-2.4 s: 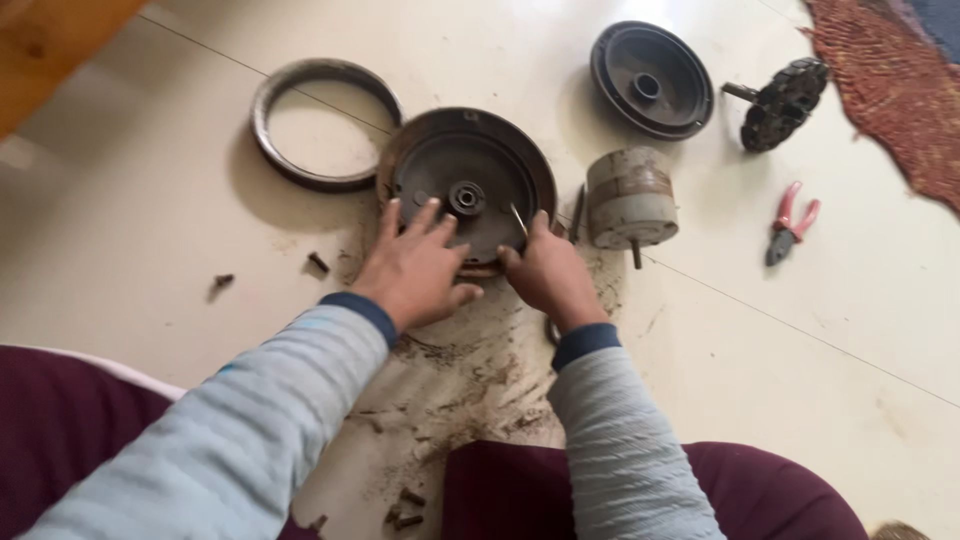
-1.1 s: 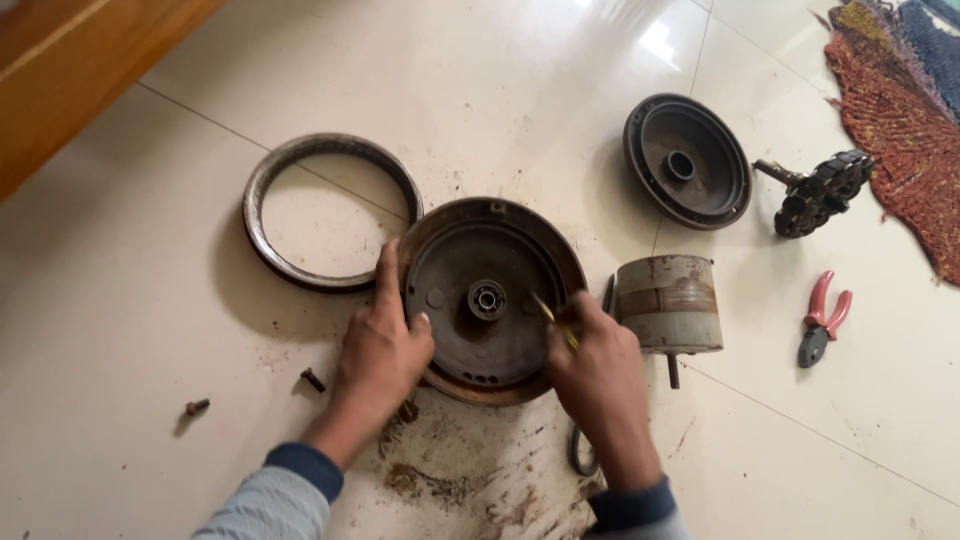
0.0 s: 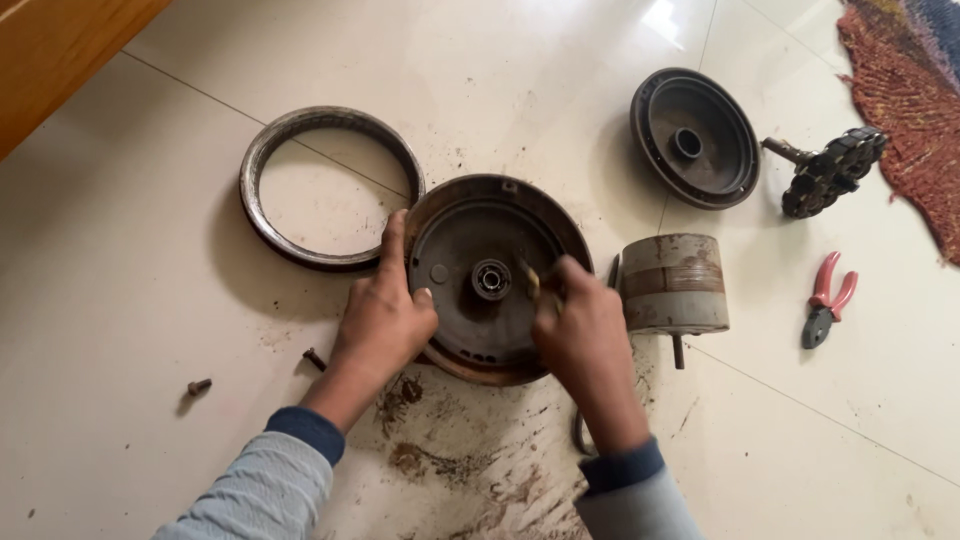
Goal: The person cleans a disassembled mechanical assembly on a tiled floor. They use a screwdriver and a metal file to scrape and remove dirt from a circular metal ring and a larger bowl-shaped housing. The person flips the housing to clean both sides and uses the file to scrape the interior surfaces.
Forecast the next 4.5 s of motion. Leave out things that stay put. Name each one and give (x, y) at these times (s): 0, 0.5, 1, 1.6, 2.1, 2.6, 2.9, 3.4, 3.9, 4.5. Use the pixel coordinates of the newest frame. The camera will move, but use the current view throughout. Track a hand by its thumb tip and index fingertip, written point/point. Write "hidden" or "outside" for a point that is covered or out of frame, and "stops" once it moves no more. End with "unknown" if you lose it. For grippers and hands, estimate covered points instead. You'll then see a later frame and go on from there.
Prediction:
large rusty bowl-shaped housing: (497, 279) (494, 291) (494, 293) (489, 297) (487, 298) (489, 301) (492, 304) (494, 302) (489, 299) (487, 294)
yellow-handled screwdriver: (540, 289) (535, 298) (547, 297) (553, 320) (558, 318) (569, 306) (548, 287) (483, 289) (527, 278) (497, 279)
left hand: (420, 300)/(384, 214) (422, 301)/(385, 215) (419, 304)/(381, 216) (415, 300)/(379, 210) (412, 306)/(365, 225) (414, 309)/(372, 226) (416, 309)/(379, 223) (416, 313)/(377, 229) (414, 298)/(375, 227) (432, 314)/(427, 241)
right hand: (542, 293)/(547, 283) (541, 304)/(543, 296) (542, 299)/(544, 290) (551, 316)/(550, 310) (553, 318)/(554, 312) (561, 311)/(563, 305) (536, 298)/(537, 285) (491, 299)/(492, 294) (509, 294)/(508, 284) (507, 295)/(503, 282)

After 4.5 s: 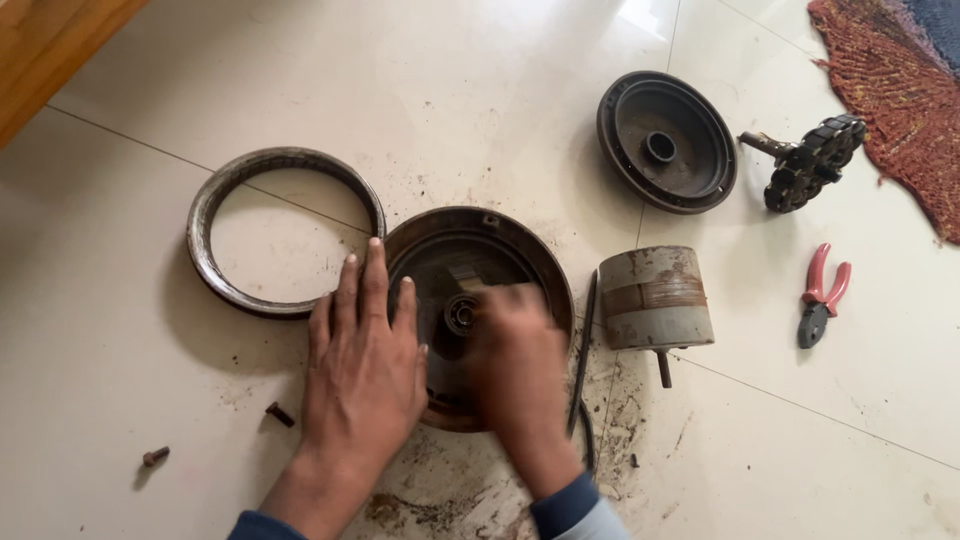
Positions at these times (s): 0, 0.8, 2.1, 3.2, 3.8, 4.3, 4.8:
large rusty bowl-shaped housing: (470, 318) (459, 288) (469, 296) (473, 300) (465, 295) (468, 287) (471, 279)
yellow-handled screwdriver: (480, 300) (501, 273) (501, 276) (487, 269) (488, 276) (496, 272) (503, 272)
left hand: (414, 343)/(403, 269) (414, 318)/(392, 235) (395, 299)/(383, 220) (386, 296)/(358, 212) (354, 270)/(316, 318) (376, 284)/(353, 315) (342, 265)/(329, 261)
right hand: (492, 316)/(487, 302) (486, 288)/(482, 278) (488, 291)/(487, 281) (496, 294)/(497, 271) (489, 298)/(495, 275) (495, 288)/(496, 266) (505, 294)/(499, 267)

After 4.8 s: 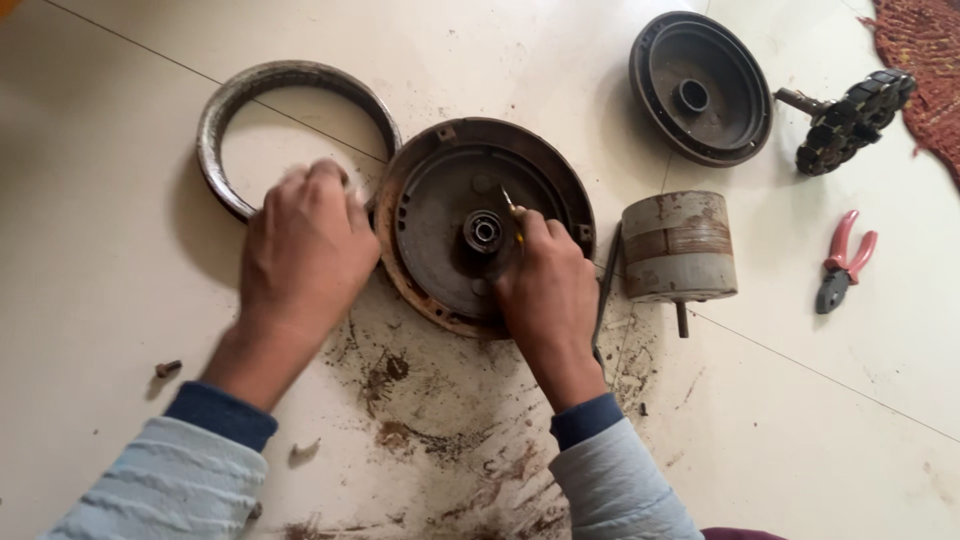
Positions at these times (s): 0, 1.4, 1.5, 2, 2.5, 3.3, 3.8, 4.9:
yellow-handled screwdriver: (518, 222) (505, 211) (503, 223) (504, 228) (507, 224) (493, 219) (482, 225) (472, 212)
left hand: (354, 205)/(340, 201) (425, 260)/(376, 240) (423, 261)/(377, 243) (419, 242)/(383, 228) (417, 240)/(383, 224) (417, 243)/(388, 232) (418, 245)/(389, 233) (425, 234)/(386, 199)
right hand: (519, 245)/(514, 217) (500, 236)/(508, 201) (492, 235)/(496, 203) (509, 229)/(507, 215) (505, 220)/(501, 205) (499, 229)/(497, 214) (491, 237)/(487, 198) (490, 217)/(494, 217)

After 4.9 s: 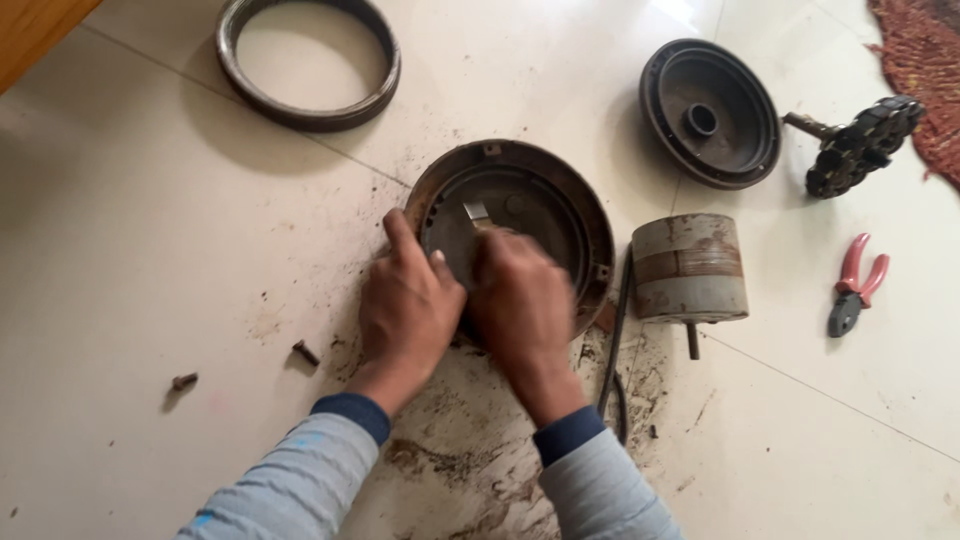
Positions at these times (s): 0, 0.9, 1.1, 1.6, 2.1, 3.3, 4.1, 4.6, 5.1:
yellow-handled screwdriver: (483, 229) (490, 229) (478, 240) (483, 221) (479, 227) (529, 224) (462, 236) (526, 225) (538, 226)
left hand: (436, 251)/(398, 216) (439, 250)/(402, 224) (437, 252)/(402, 232) (435, 248)/(405, 233) (436, 248)/(403, 228) (410, 235)/(370, 261) (404, 217)/(391, 226) (416, 259)/(407, 285) (420, 262)/(405, 271)
right hand: (500, 235)/(504, 235) (511, 243)/(511, 247) (500, 248)/(504, 248) (502, 244)/(505, 231) (499, 245)/(506, 244) (516, 249)/(517, 252) (490, 249)/(485, 235) (512, 249)/(498, 226) (521, 262)/(518, 237)

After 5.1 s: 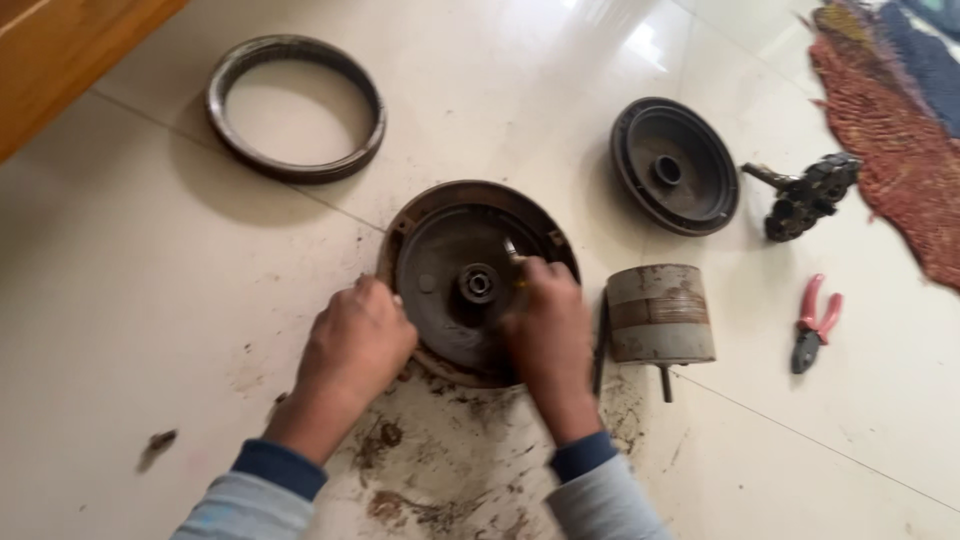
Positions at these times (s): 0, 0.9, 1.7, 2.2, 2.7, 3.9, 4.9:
yellow-handled screwdriver: (518, 266) (474, 278) (474, 278) (470, 291) (346, 162) (371, 240) (371, 240)
metal file with loop handle: (598, 368) (599, 390) (600, 364) (545, 344) (534, 331) (514, 334) (489, 320)
left hand: (402, 301)/(387, 309) (393, 299)/(362, 250) (390, 286)/(363, 249) (433, 289)/(449, 276) (336, 190)/(320, 186) (397, 289)/(352, 242) (401, 290)/(360, 239)
right hand: (502, 301)/(499, 276) (570, 388)/(585, 357) (593, 324)/(597, 288) (555, 306)/(531, 285) (548, 304)/(527, 283) (511, 319)/(512, 292) (492, 315)/(484, 287)

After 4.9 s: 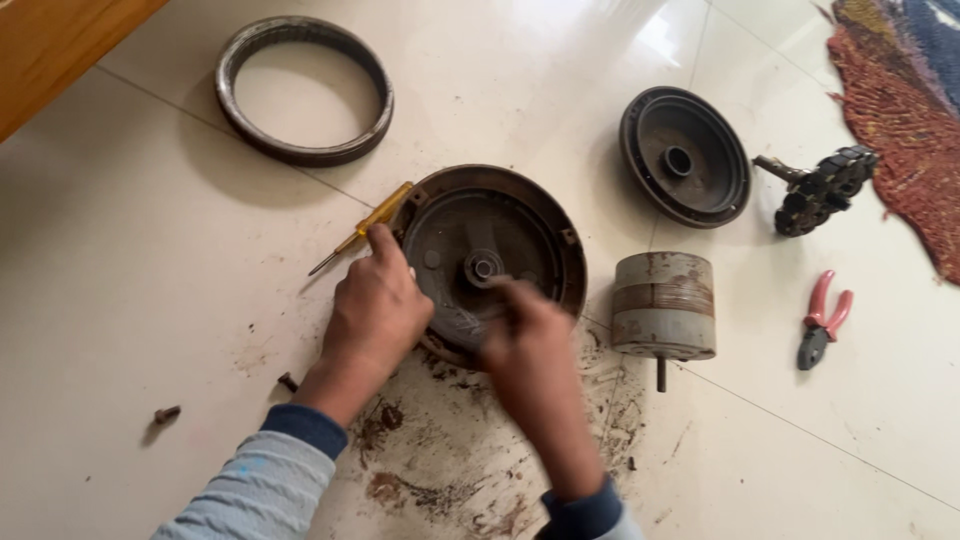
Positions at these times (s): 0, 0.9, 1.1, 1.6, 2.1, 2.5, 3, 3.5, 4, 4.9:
metal file with loop handle: (492, 307) (528, 300) (477, 296) (522, 294) (494, 289) (526, 295) (470, 312) (511, 288) (440, 283) (496, 284)
left hand: (406, 277)/(366, 226) (402, 263)/(375, 220) (405, 250)/(361, 215) (406, 255)/(375, 240) (406, 251)/(378, 225) (405, 249)/(378, 230) (399, 250)/(374, 245) (398, 255)/(372, 248) (401, 263)/(371, 257) (407, 257)/(362, 244)
right hand: (496, 304)/(489, 276) (514, 318)/(508, 288) (483, 313)/(467, 291) (512, 307)/(503, 292) (484, 299)/(471, 274) (507, 301)/(497, 281) (485, 303)/(470, 276) (491, 303)/(494, 266) (456, 320)/(453, 275) (488, 291)/(483, 290)

